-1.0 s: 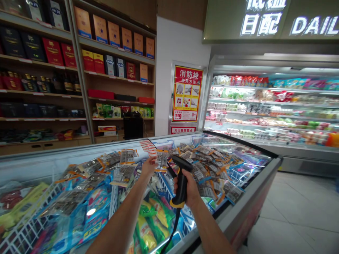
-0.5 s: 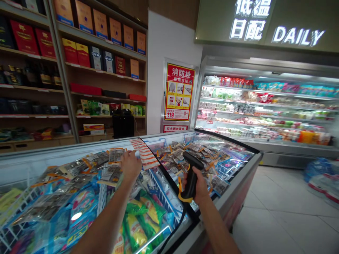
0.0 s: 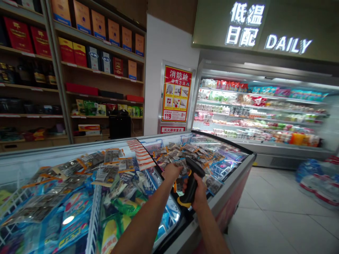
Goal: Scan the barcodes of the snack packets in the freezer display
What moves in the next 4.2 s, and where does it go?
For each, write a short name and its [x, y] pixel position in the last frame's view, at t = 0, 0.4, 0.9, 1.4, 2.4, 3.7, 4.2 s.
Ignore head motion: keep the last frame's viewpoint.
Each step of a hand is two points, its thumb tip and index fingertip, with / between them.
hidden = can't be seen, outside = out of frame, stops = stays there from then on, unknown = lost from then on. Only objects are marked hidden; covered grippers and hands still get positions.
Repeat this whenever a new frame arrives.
black and yellow barcode scanner: [191, 183] [182, 183] [179, 183] [172, 183] [165, 182] [198, 178] [205, 183]
orange-edged clear snack packet: [179, 168] [163, 158] [161, 159] [154, 158] [148, 157] [103, 159] hidden
left hand: [182, 166]/[178, 168] [161, 159]/[160, 156] [156, 159]/[156, 156] [150, 158]/[150, 155] [147, 158]/[147, 155] [108, 159]/[105, 153] [184, 182]/[182, 178]
right hand: [194, 172]/[189, 173] [184, 172]/[180, 177] [180, 172]/[175, 175] [172, 171]/[166, 175] [164, 168]/[160, 173] [194, 167]/[194, 172] [201, 172]/[201, 178]

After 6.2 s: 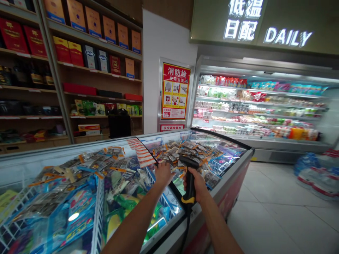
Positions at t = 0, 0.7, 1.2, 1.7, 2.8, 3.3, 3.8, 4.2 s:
black and yellow barcode scanner: [190, 179] [177, 181] [176, 174] [185, 173] [193, 176] [177, 174] [178, 172] [190, 171]
orange-edged clear snack packet: [171, 168] [157, 159] [153, 160] [121, 163] hidden hidden hidden hidden
left hand: [174, 172]/[170, 166] [148, 162]/[153, 161] [144, 161]/[149, 160] [112, 165]/[117, 165] unknown
right hand: [188, 167]/[185, 173] [176, 167]/[174, 175] [177, 162]/[173, 167] [185, 162]/[182, 167] [192, 164]/[189, 170] [176, 160]/[174, 168] [177, 160]/[175, 167] [189, 160]/[187, 166]

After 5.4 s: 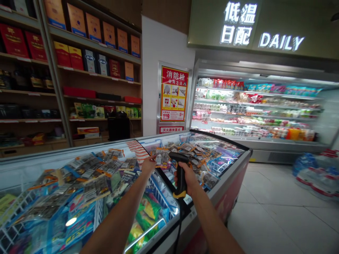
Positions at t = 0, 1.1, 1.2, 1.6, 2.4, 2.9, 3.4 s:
black and yellow barcode scanner: [180, 175] [192, 173] [193, 175] [192, 177] [178, 173] [179, 172] [187, 172]
orange-edged clear snack packet: [161, 158] [127, 163] [127, 164] [127, 164] [127, 164] hidden hidden
orange-edged clear snack packet: hidden hidden hidden [164, 158] [161, 160] [148, 159] [130, 162]
left hand: [154, 163]/[155, 156] [126, 161]/[123, 156] [148, 161]/[147, 155] [171, 157]/[170, 156] [151, 166]/[154, 164] [139, 166]/[142, 163] [125, 165]/[127, 161]
right hand: [179, 162]/[177, 169] [191, 162]/[189, 168] [192, 164]/[190, 170] [190, 165]/[188, 171] [177, 161]/[175, 167] [178, 161]/[176, 168] [186, 161]/[184, 167]

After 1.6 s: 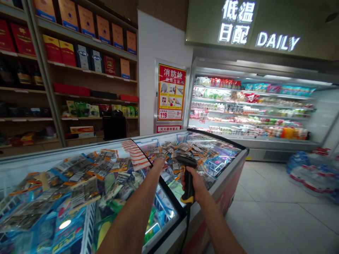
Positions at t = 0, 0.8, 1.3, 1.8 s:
black and yellow barcode scanner: [188, 179] [174, 175] [174, 174] [183, 173]
orange-edged clear snack packet: [160, 159] [156, 161] [143, 160] [124, 163]
left hand: [167, 158]/[166, 156] [147, 167]/[149, 165] [134, 167]/[137, 165] [119, 167]/[121, 162]
right hand: [186, 166]/[184, 173] [173, 163]/[171, 169] [174, 163]/[172, 169] [182, 163]/[180, 168]

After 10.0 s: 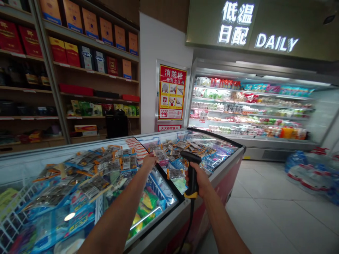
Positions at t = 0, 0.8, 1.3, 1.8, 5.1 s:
black and yellow barcode scanner: [192, 174] [175, 175] [173, 173] [183, 171] [179, 166]
blue-edged clear snack packet: [157, 154] [148, 149] [134, 152] [119, 155] hidden
left hand: [159, 158]/[158, 158] [147, 157]/[144, 156] unknown
right hand: [190, 162]/[188, 168] [173, 161]/[170, 168] [172, 160]/[170, 167] [181, 160]/[180, 166] [180, 157]/[175, 160]

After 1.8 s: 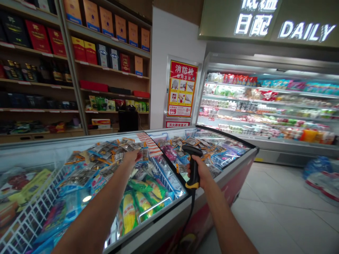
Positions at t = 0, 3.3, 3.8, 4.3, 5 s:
black and yellow barcode scanner: [193, 166] [189, 161] [174, 163] [180, 163] [187, 162]
orange-edged clear snack packet: hidden [171, 146] [156, 148] [153, 151] hidden
left hand: [141, 151]/[141, 152] [168, 147]/[169, 147] [153, 140]/[153, 142] [147, 142]/[148, 144] [151, 155]/[153, 153]
right hand: [192, 156]/[190, 161] [190, 153]/[185, 156] [172, 154]/[170, 159] [177, 153]/[176, 160] [186, 154]/[184, 157]

